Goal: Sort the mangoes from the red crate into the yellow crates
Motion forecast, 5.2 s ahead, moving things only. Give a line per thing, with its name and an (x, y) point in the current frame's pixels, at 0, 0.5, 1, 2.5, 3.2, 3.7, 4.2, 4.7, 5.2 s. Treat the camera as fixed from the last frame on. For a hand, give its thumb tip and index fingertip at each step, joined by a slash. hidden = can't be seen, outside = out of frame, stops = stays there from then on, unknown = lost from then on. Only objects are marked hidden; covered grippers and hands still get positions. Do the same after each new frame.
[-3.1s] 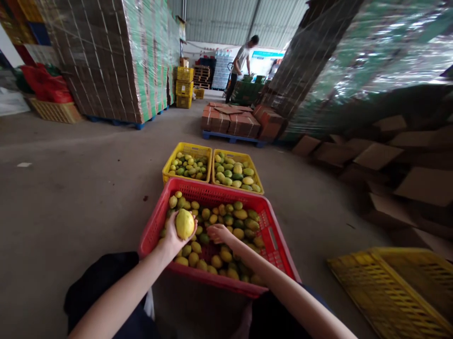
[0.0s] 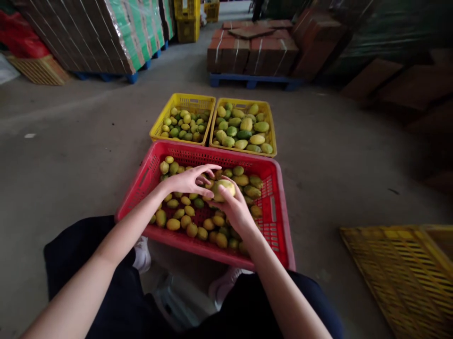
green-yellow mango: (223, 190) (238, 194) (240, 185) (201, 212) (196, 217) (197, 217) (200, 217) (205, 219) (207, 218)
small yellow mango: hidden hidden hidden (176, 214) (174, 214) (175, 209) (167, 216) (170, 211) (170, 208)
right hand: (220, 186)/(221, 178) (237, 185)/(242, 187) (249, 175)/(238, 179) (192, 222)/(204, 199) (187, 231)/(201, 202) (197, 220)/(195, 207) (197, 214)/(201, 205) (207, 200)/(200, 206) (207, 199)/(204, 205)

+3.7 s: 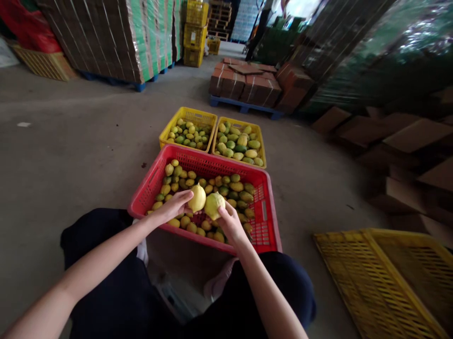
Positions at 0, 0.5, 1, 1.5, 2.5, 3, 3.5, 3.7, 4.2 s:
green-yellow mango: (214, 205) (216, 205) (216, 210) (217, 210) (226, 194) (231, 186) (207, 177) (198, 174) (202, 180)
small yellow mango: (197, 198) (186, 204) (186, 202) (185, 200) (197, 174) (207, 186) (206, 189) (218, 186) (220, 187)
left hand: (194, 192)/(202, 196) (190, 190)/(194, 199) (188, 191)/(190, 195) (186, 189)/(189, 192) (196, 168)/(202, 165) (206, 176)/(210, 173) unknown
right hand: (217, 205)/(211, 199) (216, 202)/(215, 197) (219, 195)/(213, 199) (217, 195)/(215, 199) (228, 182)/(223, 182) (239, 179)/(231, 177) (198, 195)/(207, 178) (208, 191)/(219, 175) (209, 191)/(222, 180)

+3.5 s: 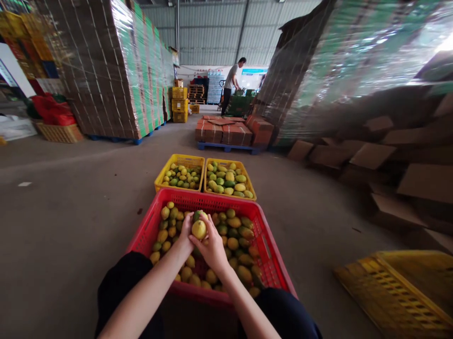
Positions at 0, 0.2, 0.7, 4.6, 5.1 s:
green-yellow mango: (199, 216) (190, 214) (194, 220) hidden hidden
small yellow mango: (199, 229) (209, 224) (210, 224) hidden hidden
right hand: (192, 236)/(198, 217) (200, 230)/(209, 213) (201, 230)/(212, 217) (221, 261)/(221, 254) (220, 259)/(220, 253)

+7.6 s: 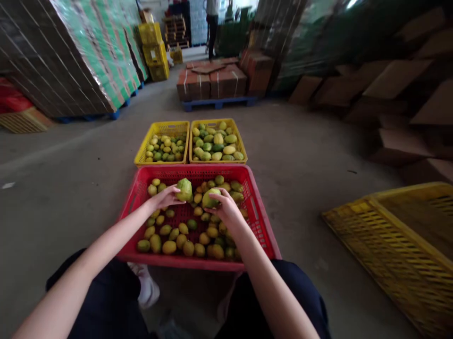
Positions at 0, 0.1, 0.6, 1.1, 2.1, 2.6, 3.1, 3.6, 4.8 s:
smooth light green mango: (211, 199) (207, 200) (196, 207) (195, 211) (194, 212) (189, 213) (178, 209) (166, 205) (175, 208)
large bumpy green-yellow mango: (184, 189) (179, 184) (173, 204) (175, 207) (169, 205) (165, 204) (169, 212) (164, 229) (190, 216)
left hand: (179, 190)/(186, 191) (176, 183)/(184, 183) (179, 222)/(172, 191) (181, 221)/(176, 191) (172, 212)/(173, 191) (160, 193)/(169, 195) (164, 197)/(172, 194) (156, 192)/(169, 197) (169, 197)/(175, 197)
right hand: (210, 194)/(214, 191) (205, 196)/(208, 191) (187, 215)/(196, 195) (192, 216)/(195, 198) (187, 210)/(192, 198) (188, 198)/(188, 205) (174, 210)/(178, 194) (162, 237)/(162, 213) (189, 203)/(185, 207)

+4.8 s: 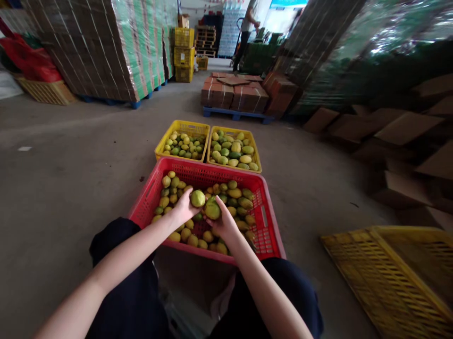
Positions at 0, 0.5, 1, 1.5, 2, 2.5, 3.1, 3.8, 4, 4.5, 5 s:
smooth light green mango: (197, 199) (193, 195) (193, 200) (195, 198) (198, 194) (197, 191) (198, 182) (203, 187) (201, 186) (195, 198) (192, 195)
large bumpy green-yellow mango: (212, 209) (217, 208) (219, 209) (219, 208) (219, 212) (213, 208) (223, 196) (222, 197) (223, 194) (223, 204) (218, 208)
left hand: (193, 188)/(199, 189) (190, 181)/(196, 183) (188, 186)/(193, 188) (192, 189)/(196, 189) (192, 187)/(200, 187) (193, 183)/(202, 186) (204, 187)/(198, 177) (208, 196)/(203, 180) (197, 183)/(199, 179) (195, 189)/(204, 192) (191, 186)/(198, 188)
right hand: (214, 196)/(208, 200) (223, 192)/(213, 197) (226, 195)/(218, 198) (223, 197)/(217, 198) (226, 200)/(217, 200) (218, 199)/(210, 199) (218, 197)/(228, 189) (214, 203)/(230, 191) (226, 197)/(229, 189) (229, 193)/(223, 194) (227, 200)/(215, 200)

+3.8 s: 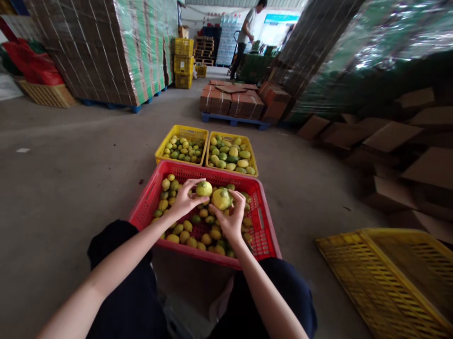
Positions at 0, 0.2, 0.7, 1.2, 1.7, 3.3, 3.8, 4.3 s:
smooth light green mango: (204, 189) (201, 188) (195, 200) (192, 197) (194, 200) (179, 184) hidden hidden
large bumpy green-yellow mango: (222, 199) (222, 196) (222, 206) (217, 210) (221, 208) (231, 205) stops
left hand: (208, 198)/(203, 182) (198, 185)/(200, 182) (195, 191)/(204, 194) (191, 189)/(198, 190) (194, 191)/(200, 187) (180, 181)/(184, 180) unknown
right hand: (213, 205)/(229, 193) (225, 199)/(228, 191) (228, 196)/(222, 196) (226, 202)/(214, 202) (227, 197)/(216, 194) (237, 197)/(229, 193) (237, 197)/(233, 195) (234, 199)/(231, 199)

